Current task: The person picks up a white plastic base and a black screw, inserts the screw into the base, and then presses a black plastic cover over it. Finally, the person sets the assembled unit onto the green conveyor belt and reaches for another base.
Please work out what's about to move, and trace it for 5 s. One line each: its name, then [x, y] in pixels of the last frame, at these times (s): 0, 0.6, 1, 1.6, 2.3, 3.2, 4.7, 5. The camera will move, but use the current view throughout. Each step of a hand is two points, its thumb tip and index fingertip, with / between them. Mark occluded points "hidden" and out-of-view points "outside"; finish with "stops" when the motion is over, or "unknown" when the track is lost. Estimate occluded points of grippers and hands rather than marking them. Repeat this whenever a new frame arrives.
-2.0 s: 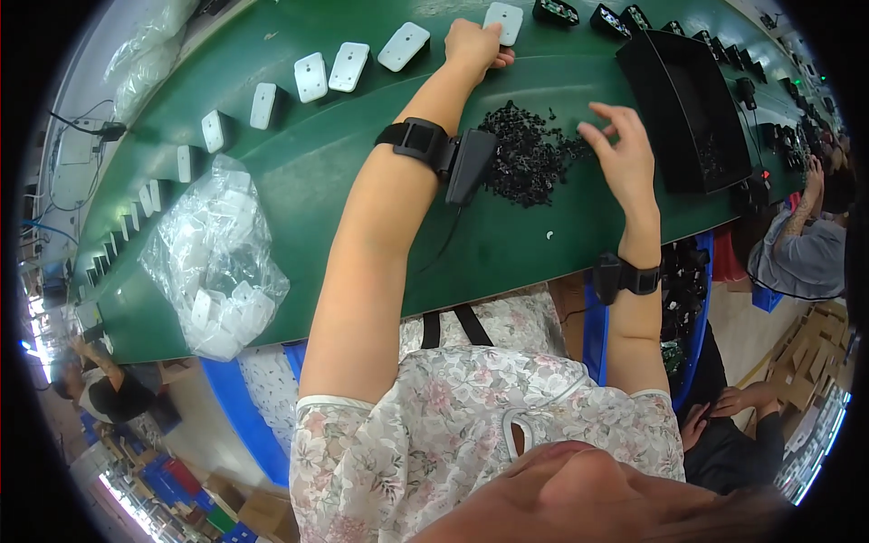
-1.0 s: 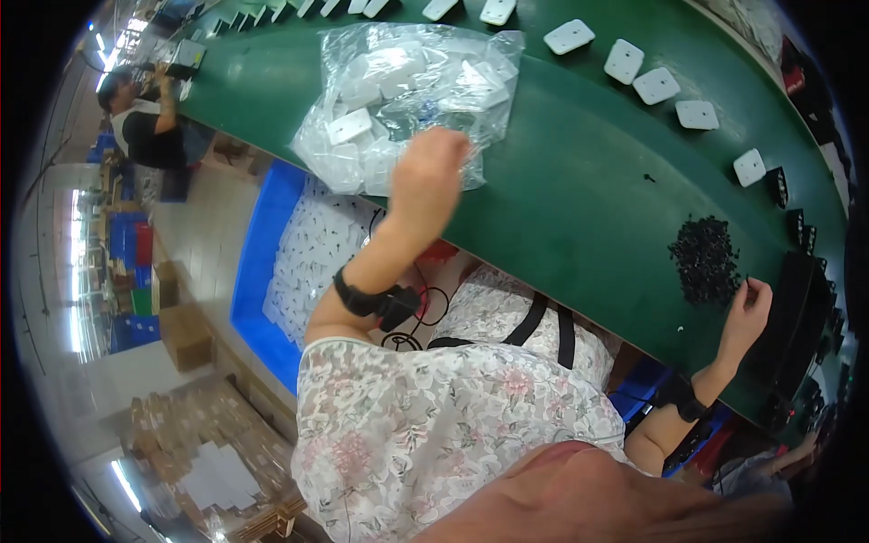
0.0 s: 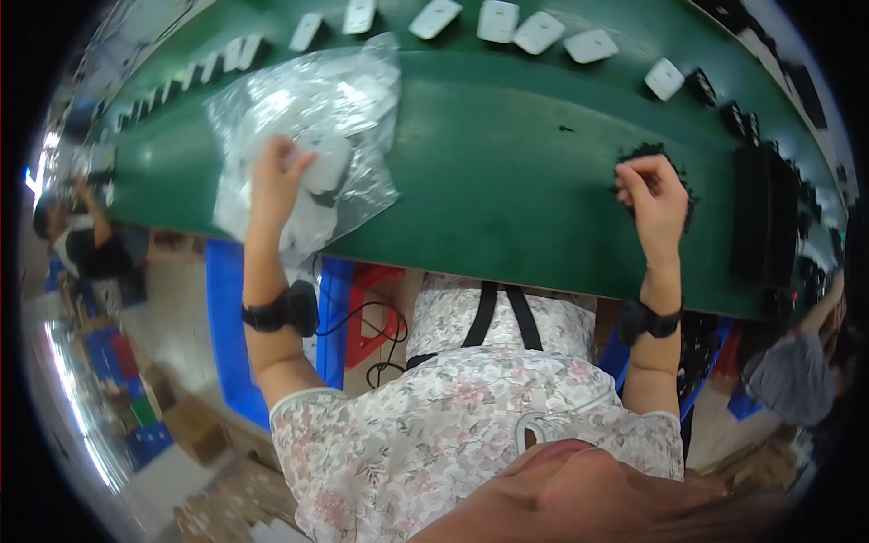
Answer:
white plastic base: [324, 163] [581, 148] [564, 192] [577, 155] [580, 157] [510, 143] hidden hidden
small black screw: hidden hidden [576, 161] [573, 154] [578, 162] [511, 132] hidden hidden
black plastic cover: [701, 87] [701, 87] [701, 87] [701, 87] [701, 87] [707, 78] [511, 170] [508, 170]
left hand: [311, 153]/[291, 145] [563, 158]/[597, 136] [555, 163]/[571, 152] [559, 162]/[562, 155] [566, 161]/[565, 158] [503, 105]/[505, 107] [463, 174]/[505, 149] [469, 188]/[502, 158]
right hand: [623, 167]/[624, 166] [601, 140]/[592, 148] [586, 166]/[586, 157] [588, 161]/[599, 161] [599, 157]/[619, 143] [708, 77]/[718, 60] [527, 189]/[521, 156] [530, 193]/[518, 161]

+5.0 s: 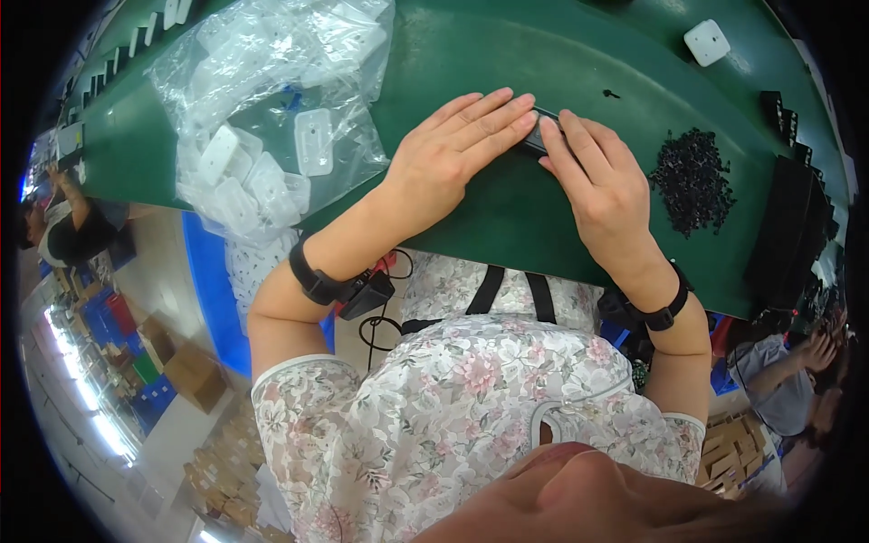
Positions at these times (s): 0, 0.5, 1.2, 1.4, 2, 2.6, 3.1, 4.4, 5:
white plastic base: hidden hidden [553, 48] outside outside outside stops
black plastic cover: [538, 132] [567, 138] outside outside outside hidden hidden outside hidden
white plastic base: [314, 143] [314, 143] [314, 143] [314, 143] [314, 143] [314, 143] [332, 134] [627, 115] [624, 127]
left hand: [490, 147]/[533, 117] [522, 141]/[550, 99] [511, 37]/[501, 25] outside outside outside [328, 122]/[321, 83] [594, 126]/[625, 121] [601, 131]/[610, 98]
right hand: [559, 160]/[553, 125] [573, 128]/[570, 95] [596, 104]/[614, 42] [610, 121]/[626, 57] [619, 172]/[617, 122] [697, 181]/[712, 166] [687, 165]/[691, 165] [634, 139]/[640, 121] [631, 152]/[639, 148]

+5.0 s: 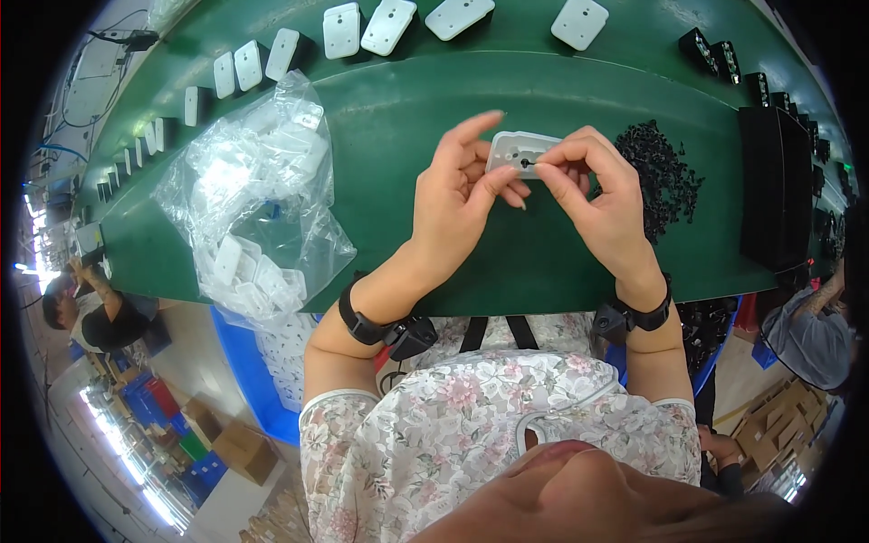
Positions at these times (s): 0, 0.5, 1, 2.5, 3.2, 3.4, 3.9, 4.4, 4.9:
white plastic base: [524, 153] [527, 148] [519, 145] [434, 152] [419, 139] [438, 143] [429, 139] [416, 138] [429, 135]
small black screw: [527, 163] [518, 160] [514, 155] hidden [412, 135] [430, 139] hidden hidden hidden
black rectangular bin: [775, 186] [775, 186] [775, 186] [775, 186] [775, 186] [775, 186] [771, 170] [754, 168] [762, 180]
left hand: [509, 165]/[508, 132] [512, 168]/[511, 162] [507, 160]/[503, 161] [416, 122]/[419, 122] [426, 144]/[399, 113] [451, 156]/[425, 112] [435, 147]/[415, 113] [424, 144]/[399, 109] [433, 142]/[415, 108]
right hand: [542, 172]/[548, 166] [530, 168]/[541, 169] [543, 160]/[564, 139] [692, 174]/[712, 155] [762, 243]/[774, 252] [752, 249]/[766, 255] [760, 223]/[762, 214] [810, 229]/[817, 219] [725, 222]/[753, 202]

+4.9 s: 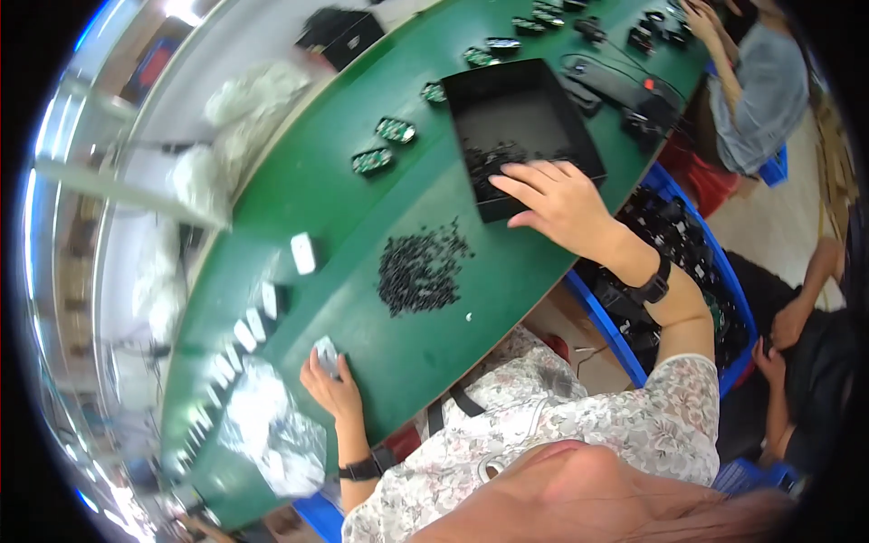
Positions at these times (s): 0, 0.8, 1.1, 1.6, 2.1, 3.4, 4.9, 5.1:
white plastic base: [327, 357] [341, 353] [340, 352] hidden hidden [345, 297] [331, 217] [331, 217]
black plastic cover: [372, 162] [360, 162] [360, 303] [335, 359] [339, 365] [357, 277] hidden hidden
black rectangular bin: [520, 136] [533, 153] stops
left hand: [339, 357]/[312, 348] [357, 362]/[324, 345] [355, 362]/[322, 344] [339, 380]/[325, 356] [348, 385]/[337, 359] [343, 304]/[346, 295] [371, 293]/[345, 287] [336, 375]/[329, 378]
right hand: [514, 216]/[502, 179] [367, 168]/[349, 147] [377, 301]/[355, 287] [353, 349]/[328, 346] [356, 352]/[332, 352] [346, 295]/[334, 272] [403, 239]/[403, 228] [408, 231]/[414, 225]

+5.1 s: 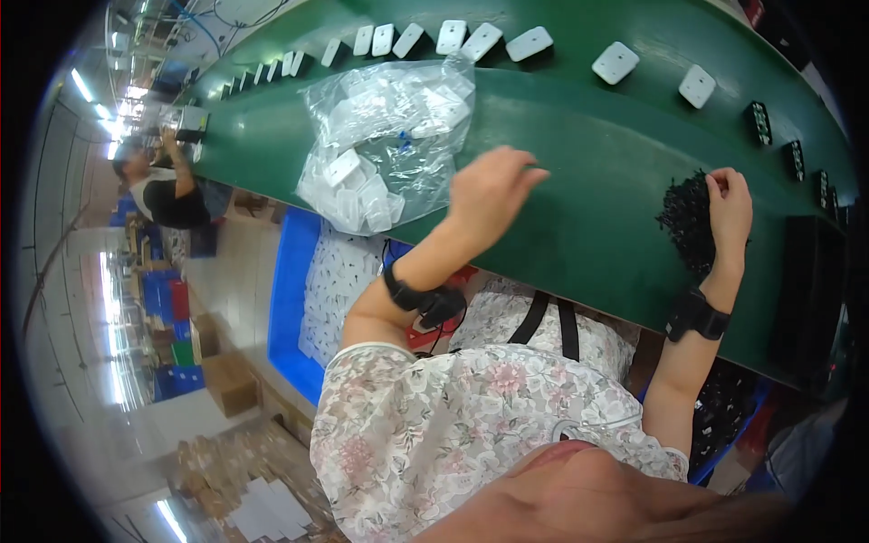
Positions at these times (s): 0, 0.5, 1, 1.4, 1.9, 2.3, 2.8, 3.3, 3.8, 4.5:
white plastic base: [341, 168] [350, 164] [546, 123] [630, 173] [639, 197] [644, 160] [643, 157] [639, 159] [641, 176] [593, 164]
small black screw: hidden hidden [659, 158] [624, 166] [628, 179] [638, 168] [630, 172] [624, 174] [604, 165] [584, 156]
left hand: [540, 172]/[528, 166] [348, 178]/[345, 161] [517, 133]/[521, 113] [612, 172]/[620, 160] [606, 176]/[619, 168] [615, 174]/[620, 161] [619, 178]/[622, 170] [620, 177]/[616, 175] [620, 183]/[617, 178] [578, 136]/[581, 135]
right hand: [711, 174]/[717, 177] [741, 177]/[741, 169] [668, 161]/[666, 153] [633, 169]/[638, 154] [643, 180]/[647, 176] [651, 181]/[657, 178] [645, 184]/[653, 184] [637, 180]/[647, 179] [636, 189]/[652, 182] [731, 108]/[756, 101]

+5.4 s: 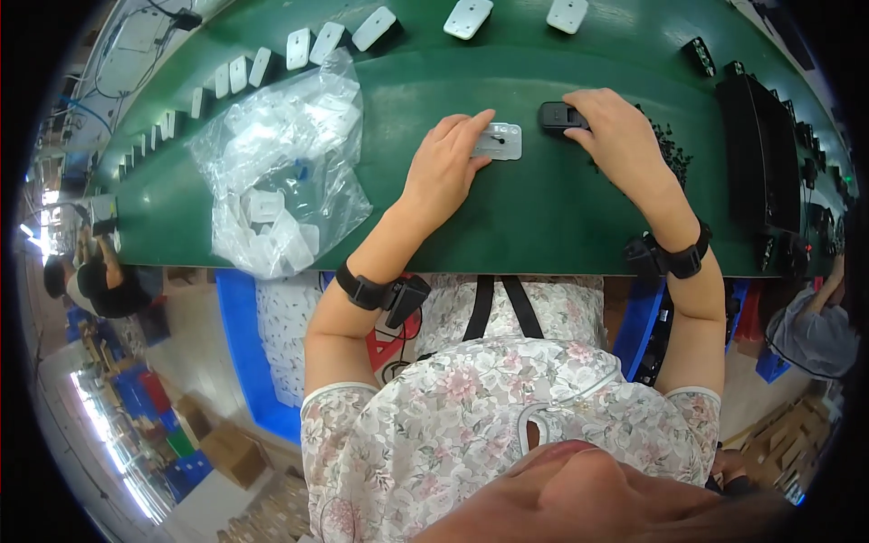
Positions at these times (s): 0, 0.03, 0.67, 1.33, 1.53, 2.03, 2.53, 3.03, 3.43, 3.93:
white plastic base: [496, 141] [496, 140] [504, 129] [512, 118] [543, 118] [615, 36] [588, 24] [622, 32] stops
black plastic cover: [562, 118] [559, 114] [511, 144] [506, 99] [531, 94] hidden hidden hidden hidden hidden
white plastic base: hidden hidden hidden hidden hidden hidden hidden hidden [237, 221] [269, 144]
left hand: [482, 158]/[488, 111] [479, 157]/[486, 110] [450, 159]/[486, 124] [499, 124]/[491, 100] [522, 117]/[520, 109] [609, 37]/[602, 48] [587, 25]/[569, 37] [402, 149]/[389, 133] [270, 195]/[252, 184] [269, 160]/[251, 148]
right hand: [575, 129]/[570, 97] [570, 127]/[566, 95] [510, 157]/[500, 124] [529, 112]/[519, 80] [554, 117]/[549, 80] [675, 132]/[686, 113] [633, 174]/[643, 172] [655, 158]/[660, 160] [656, 157]/[660, 156] [653, 142]/[654, 124]

